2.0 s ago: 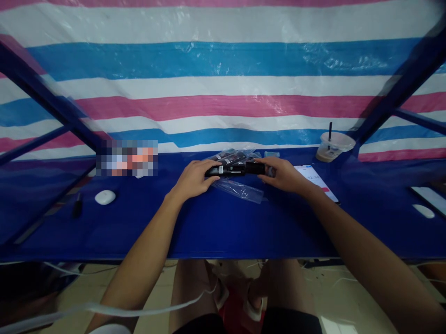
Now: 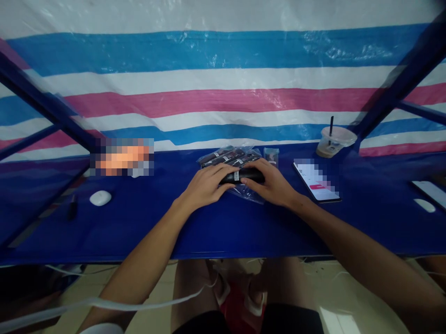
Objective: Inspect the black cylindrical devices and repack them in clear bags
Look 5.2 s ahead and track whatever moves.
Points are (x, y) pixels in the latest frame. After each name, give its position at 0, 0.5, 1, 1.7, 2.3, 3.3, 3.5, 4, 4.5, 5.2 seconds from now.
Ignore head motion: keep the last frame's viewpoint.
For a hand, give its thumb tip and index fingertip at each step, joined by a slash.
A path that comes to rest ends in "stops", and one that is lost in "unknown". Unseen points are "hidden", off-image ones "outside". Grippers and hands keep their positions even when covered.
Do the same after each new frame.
black device with white label: (240, 175) (267, 155) (284, 156) (274, 153) (257, 162) (241, 174) (240, 175) (228, 193) (218, 203) (236, 205)
clear plastic bag: (245, 193) (235, 187) (237, 184) (233, 178) (234, 178) (237, 179) (235, 179) (229, 190) (219, 197) (233, 205)
left hand: (235, 185)/(240, 169) (221, 182)/(219, 160) (207, 193)/(207, 178) (211, 197)/(209, 184) (212, 198)/(209, 185) (227, 196)/(215, 194) (227, 190)/(213, 195) (229, 184)/(213, 195) (239, 174)/(236, 178) (237, 170)/(238, 167)
right hand: (243, 179)/(243, 168) (267, 157)/(269, 143) (287, 145)/(291, 135) (283, 143)/(288, 136) (258, 160)/(271, 142) (259, 156)/(261, 162) (259, 156)/(260, 161) (262, 155)/(263, 161) (247, 166)/(250, 149) (242, 172)/(239, 172)

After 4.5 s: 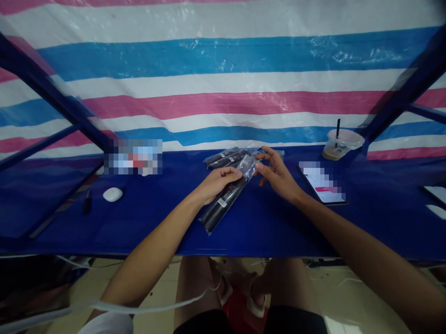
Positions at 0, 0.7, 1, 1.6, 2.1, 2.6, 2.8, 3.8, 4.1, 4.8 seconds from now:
black device with white label: (224, 201) (241, 204) (243, 206) (245, 207) (247, 208) (245, 206) (245, 205) (246, 207) (247, 205) (252, 198)
clear plastic bag: (227, 195) (241, 202) (243, 204) (245, 205) (247, 207) (245, 204) (245, 203) (246, 205) (247, 204) (252, 195)
left hand: (245, 174)/(242, 178) (243, 170)/(244, 167) (243, 174)/(243, 171) (243, 177)/(238, 178) (246, 177)/(241, 181) (242, 174)/(237, 178) (242, 174)/(237, 178) (247, 178)/(243, 180) (249, 183)/(243, 178) (245, 180)/(242, 172)
right hand: (254, 166)/(256, 150) (248, 172)/(245, 172) (249, 173)/(243, 169) (252, 175)/(246, 176) (244, 184)/(251, 181) (243, 190)/(246, 179) (243, 190)/(246, 178) (244, 187)/(246, 178) (245, 189)/(244, 175) (247, 182)/(247, 165)

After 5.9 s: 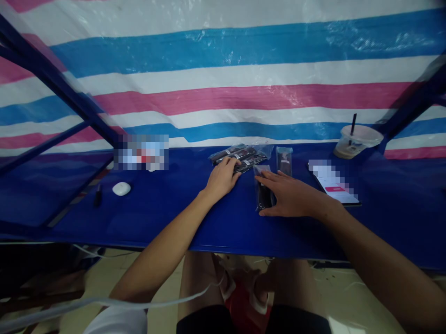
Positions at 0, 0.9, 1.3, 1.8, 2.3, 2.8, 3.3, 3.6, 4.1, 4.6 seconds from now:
black device with white label: (263, 191) hidden hidden hidden (277, 167) hidden hidden hidden hidden hidden
clear plastic bag: (263, 189) hidden hidden hidden (277, 166) hidden hidden hidden hidden hidden
black device with white label: (249, 161) (243, 175) (241, 173) (245, 179) (274, 156) (291, 173) (255, 177) (250, 169) (249, 170) (246, 166)
clear plastic bag: (252, 161) (247, 175) (247, 172) (249, 180) (243, 174) (248, 176) (243, 184) stops
left hand: (239, 173)/(241, 165) (235, 184)/(240, 171) (234, 179)/(240, 165) (240, 184)/(246, 170) (233, 179)/(236, 169) (241, 181)/(242, 157) (240, 176)/(242, 162) (237, 175)/(239, 160) (237, 175)/(240, 160) (230, 171)/(232, 158)
right hand: (261, 214)/(253, 177) (265, 167)/(261, 158) (269, 161)/(270, 165) (273, 156)/(262, 171) (296, 142)/(297, 142) (282, 152)/(286, 145) (266, 176)/(262, 169) (266, 164)/(267, 160) (266, 166)/(268, 156) (267, 173)/(263, 153)

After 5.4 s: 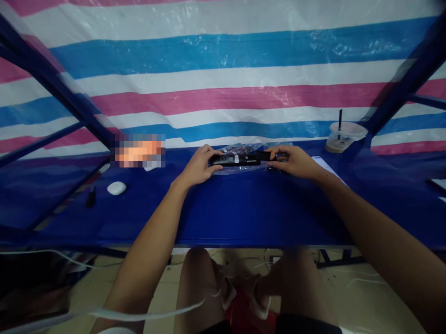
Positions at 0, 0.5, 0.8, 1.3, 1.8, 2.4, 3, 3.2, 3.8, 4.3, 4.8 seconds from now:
black device with white label: (236, 160) (234, 159) (235, 160) (235, 159) (234, 158) (235, 158) (241, 155) (242, 156) (251, 159) (261, 173) (281, 147)
left hand: (222, 167)/(224, 155) (221, 166)/(223, 153) (221, 166)/(223, 154) (221, 166)/(222, 153) (220, 165)/(222, 153) (220, 165)/(222, 153) (226, 164)/(227, 152) (227, 164)/(229, 152) (237, 167)/(239, 152) (245, 168)/(246, 143) (227, 177)/(225, 164)
right hand: (267, 164)/(271, 159) (270, 163)/(265, 145) (269, 165)/(264, 151) (268, 166)/(264, 151) (267, 164)/(264, 149) (271, 148)/(273, 155) (266, 149)/(265, 153) (264, 151)/(262, 153) (259, 160)/(264, 155) (262, 173)/(254, 163) (285, 140)/(297, 128)

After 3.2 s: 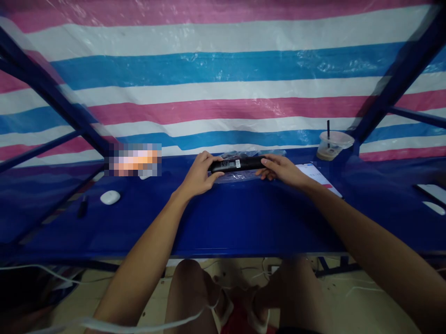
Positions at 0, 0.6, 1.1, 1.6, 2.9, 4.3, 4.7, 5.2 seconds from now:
black device with white label: (238, 164) (246, 167) (256, 181) (275, 155) (265, 160) (266, 163) (262, 166) (258, 173)
clear plastic bag: (236, 175) (236, 175) (236, 175) (235, 174) (244, 174) (245, 177) (247, 180) (251, 181)
left hand: (223, 172)/(224, 160) (232, 175)/(234, 160) (240, 176)/(241, 152) (223, 185)/(221, 171) (232, 185)/(232, 174) (225, 195)/(224, 180) (226, 196)/(223, 184) (229, 193)/(225, 189)
right hand: (259, 160)/(257, 161) (254, 168)/(259, 163) (257, 181)/(249, 171) (279, 149)/(289, 137) (258, 163)/(284, 139) (270, 152)/(279, 145) (263, 160)/(272, 147) (267, 155)/(272, 152)

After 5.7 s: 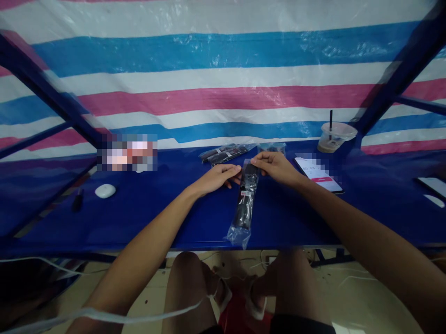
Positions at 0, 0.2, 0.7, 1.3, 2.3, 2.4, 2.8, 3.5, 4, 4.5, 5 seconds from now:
black device with white label: (246, 197) (246, 202) (242, 204) (242, 200) (242, 200) (242, 200) (242, 199) (238, 197) (236, 193) (232, 191) (229, 192)
clear plastic bag: (245, 204) (244, 208) (242, 208) (242, 197) (242, 196) (242, 196) (243, 196) (239, 194) (237, 192) (233, 190) (230, 190)
left hand: (243, 168)/(244, 175) (245, 169)/(244, 173) (243, 166)/(239, 169) (243, 168)/(241, 164) (249, 184)/(235, 191) (249, 185)/(237, 191) (250, 183)/(237, 190) (245, 180)/(234, 186) (243, 177)/(232, 184) (240, 178)/(231, 183) (231, 178)/(231, 178)
right hand: (250, 161)/(252, 167) (246, 165)/(250, 168) (245, 163)/(244, 156) (248, 165)/(244, 159) (243, 174)/(245, 169) (243, 173)/(247, 169) (243, 173)/(251, 168) (246, 176)/(243, 170) (250, 175)/(244, 173) (242, 194)/(235, 173) (229, 213)/(228, 170)

